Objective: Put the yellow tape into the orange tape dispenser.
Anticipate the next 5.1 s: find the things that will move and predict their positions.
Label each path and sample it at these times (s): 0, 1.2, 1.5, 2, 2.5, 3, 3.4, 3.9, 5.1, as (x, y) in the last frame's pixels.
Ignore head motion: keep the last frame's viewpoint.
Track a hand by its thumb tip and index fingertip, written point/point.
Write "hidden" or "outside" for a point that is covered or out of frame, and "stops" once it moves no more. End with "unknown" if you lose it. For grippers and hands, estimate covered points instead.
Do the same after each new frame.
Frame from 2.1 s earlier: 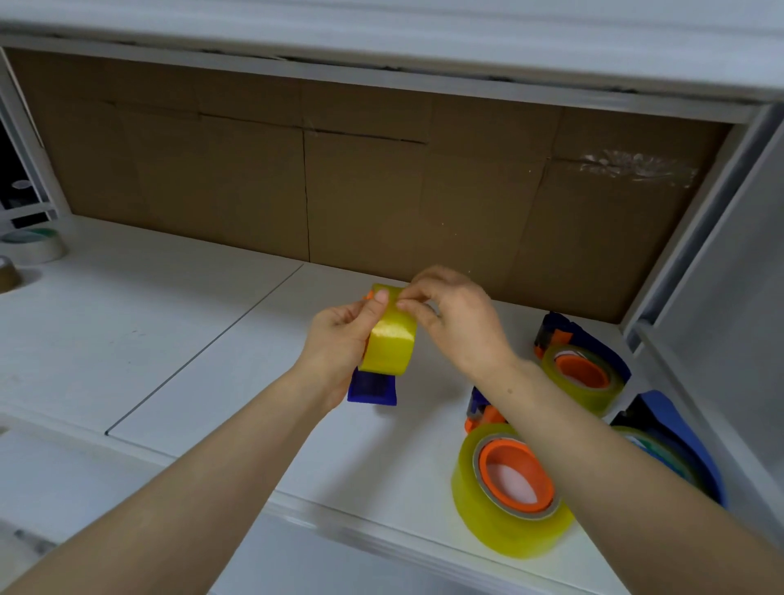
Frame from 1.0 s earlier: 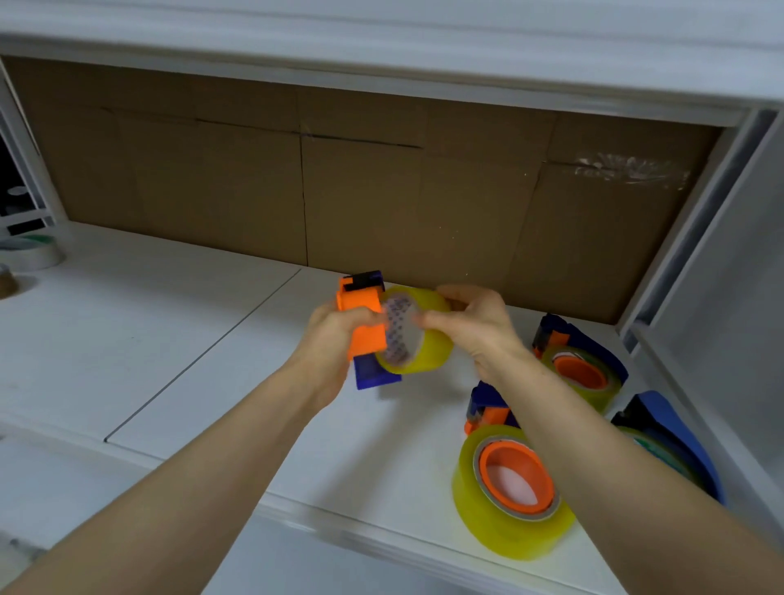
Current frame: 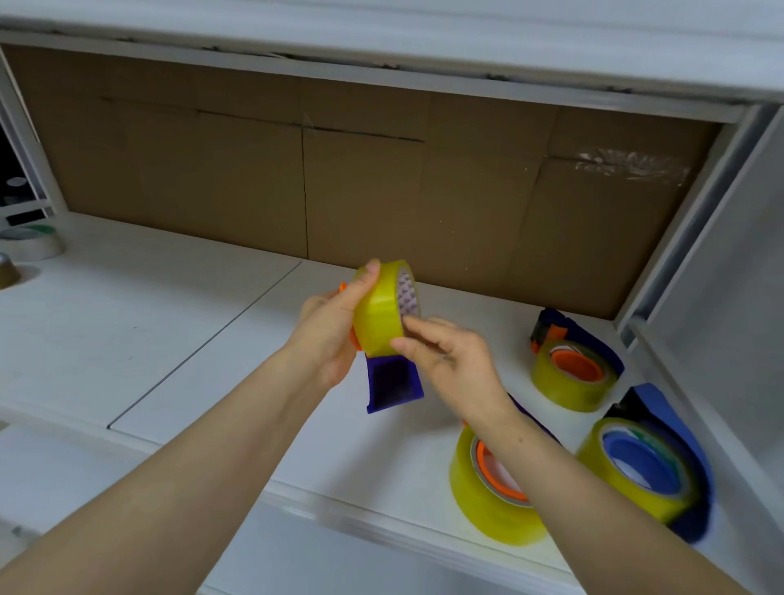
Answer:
yellow tape roll with patterned core: (386, 308) (380, 300) (379, 305) (384, 296) (378, 297) (394, 299) (402, 287) (409, 296) (418, 299)
orange and navy tape dispenser: (383, 356) (385, 359) (382, 364) (382, 357) (374, 356) (378, 354) (421, 290) (430, 294) (430, 262)
left hand: (382, 259)/(381, 289) (382, 286)/(389, 290) (367, 281)/(378, 288) (375, 287)/(384, 294) (382, 297)/(396, 288) (381, 288)/(396, 287) (390, 275)/(406, 285) (406, 287)/(414, 288) (415, 272)/(428, 272)
right hand: (392, 338)/(390, 321) (387, 309)/(385, 276) (381, 325)/(388, 299) (401, 284)/(391, 272) (383, 309)/(387, 287) (401, 294)/(394, 289) (382, 311)/(391, 288) (388, 321)/(401, 301) (431, 270)/(440, 271)

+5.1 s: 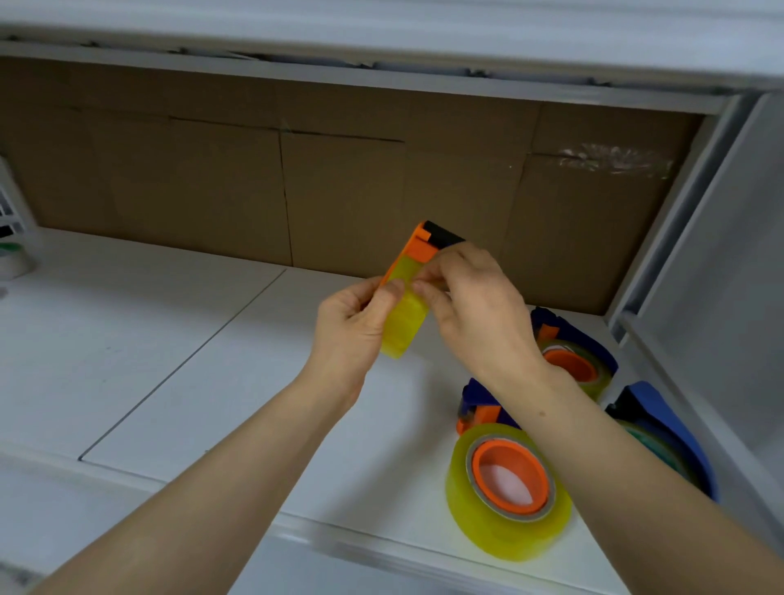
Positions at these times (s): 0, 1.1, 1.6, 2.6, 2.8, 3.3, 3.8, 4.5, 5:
yellow tape roll with patterned core: (403, 309) (425, 328) (425, 327) (434, 361) (437, 368) (430, 365) (430, 358) (417, 381) (399, 386)
orange and navy tape dispenser: (414, 270) (441, 309) (446, 300) (449, 338) (448, 336) (453, 334) (459, 337) (443, 337) (432, 342)
left hand: (399, 281)/(412, 281) (440, 320)/(438, 312) (446, 301)/(424, 325) (458, 327)/(436, 345) (459, 335)/(435, 369) (461, 320)/(407, 366) (448, 326)/(438, 338) (459, 337)/(435, 360) (451, 343)/(422, 345)
right hand: (416, 278)/(425, 279) (464, 259)/(468, 262) (484, 248)/(489, 259) (467, 315)/(475, 317) (468, 322)/(474, 325) (470, 295)/(476, 303) (471, 286)/(479, 291) (454, 287)/(459, 288) (434, 286)/(442, 286)

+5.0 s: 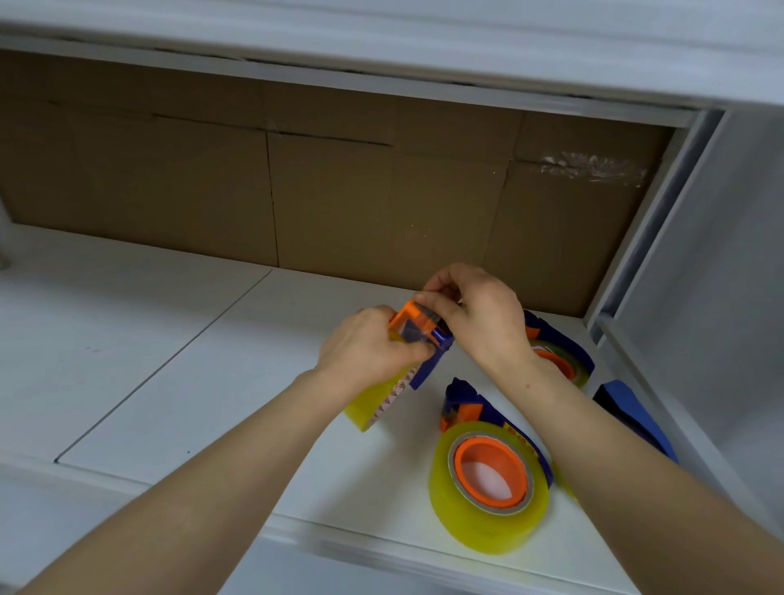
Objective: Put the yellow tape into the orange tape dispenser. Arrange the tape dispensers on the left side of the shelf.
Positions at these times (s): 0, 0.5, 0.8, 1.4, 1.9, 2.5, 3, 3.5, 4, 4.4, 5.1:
yellow tape roll with patterned core: (383, 384) (384, 391) (397, 385) (404, 371) (412, 375) (401, 368) (409, 361) (407, 355) (445, 361) (481, 376) (466, 371)
orange and navy tape dispenser: (416, 341) (420, 344) (428, 348) (439, 337) (446, 338) (439, 330) (440, 326) (431, 330) (432, 330) (471, 346) (465, 351)
blue dispenser with yellow tape: (621, 440) (621, 440) (621, 440) (621, 440) (621, 440) (621, 440) (621, 440) (621, 440) (628, 462) (609, 450) (595, 446)
left hand: (435, 342)/(407, 344) (448, 346)/(412, 328) (423, 376)/(415, 350) (441, 327)/(415, 338) (435, 328)/(418, 333) (385, 295)/(398, 327) (389, 293)/(399, 323) (383, 274)/(387, 311) (471, 358)/(464, 311) (510, 362)/(507, 342) (465, 457)/(445, 390)
right hand: (419, 287)/(427, 286) (427, 293)/(436, 292) (443, 296)/(453, 297) (469, 285)/(475, 291) (499, 268)/(501, 274) (459, 318)/(459, 321) (456, 277)/(449, 294) (511, 277)/(497, 304) (606, 421)/(608, 380) (608, 433)/(597, 361) (481, 396)/(471, 380)

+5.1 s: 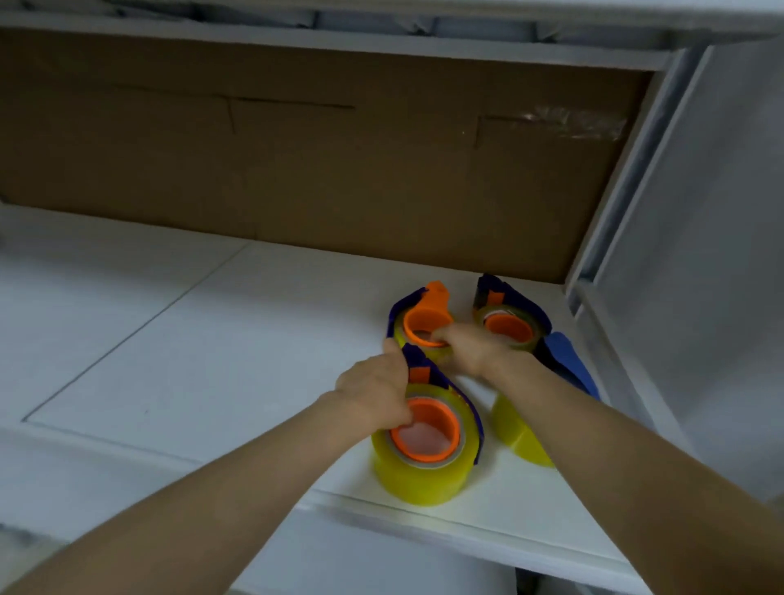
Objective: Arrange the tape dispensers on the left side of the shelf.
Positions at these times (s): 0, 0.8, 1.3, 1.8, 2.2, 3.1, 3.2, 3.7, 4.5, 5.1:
yellow tape roll with patterned core: (423, 336) (165, 272) outside outside outside outside outside outside outside outside
orange and navy tape dispenser: (423, 317) (170, 250) outside outside outside outside outside outside outside outside
navy dispenser with thick yellow roll and orange hub: (426, 434) (14, 353) outside outside outside outside outside outside outside outside
left hand: (405, 417)/(392, 354) outside outside outside outside outside outside outside outside outside
right hand: (433, 360)/(427, 345) (165, 298)/(175, 278) outside outside outside outside outside outside outside outside/(18, 226)

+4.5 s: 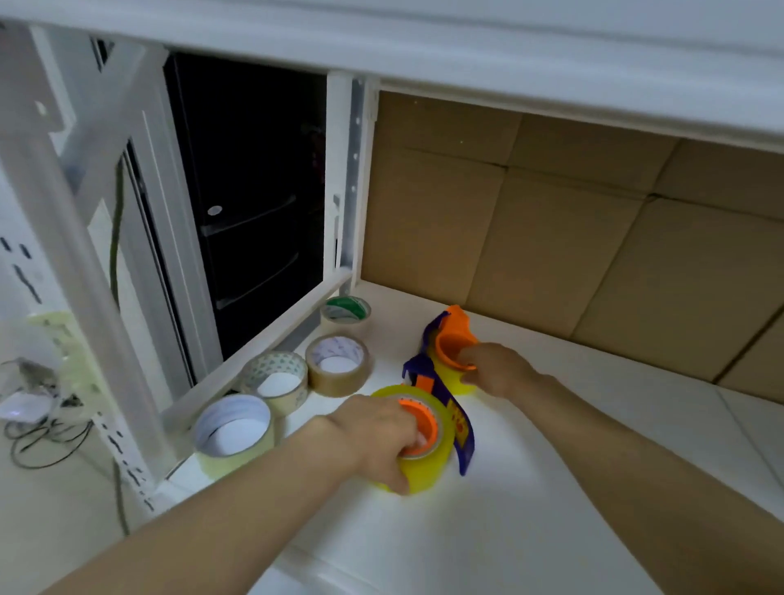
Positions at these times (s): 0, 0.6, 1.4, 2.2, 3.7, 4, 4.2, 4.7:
yellow tape roll with patterned core: (456, 364) (424, 342) stops
orange and navy tape dispenser: (451, 342) (422, 327) stops
navy dispenser with thick yellow roll and orange hub: (416, 432) (399, 436) (399, 436) (399, 436) (399, 436) (399, 436) (399, 436) (360, 438)
navy dispenser with thin yellow roll and orange hub: outside outside outside outside (537, 424) (503, 377) (496, 372) (486, 374)
blue dispenser with yellow tape: hidden hidden outside outside (610, 464) (595, 481) (556, 499) (457, 473)
left hand: (415, 484)/(409, 446) (581, 487)/(549, 435) outside outside (498, 452)/(500, 410) (499, 390)/(478, 379) (482, 388)/(473, 369) (427, 407)/(452, 387)
right hand: (463, 381)/(460, 360) (609, 441)/(597, 386) unknown

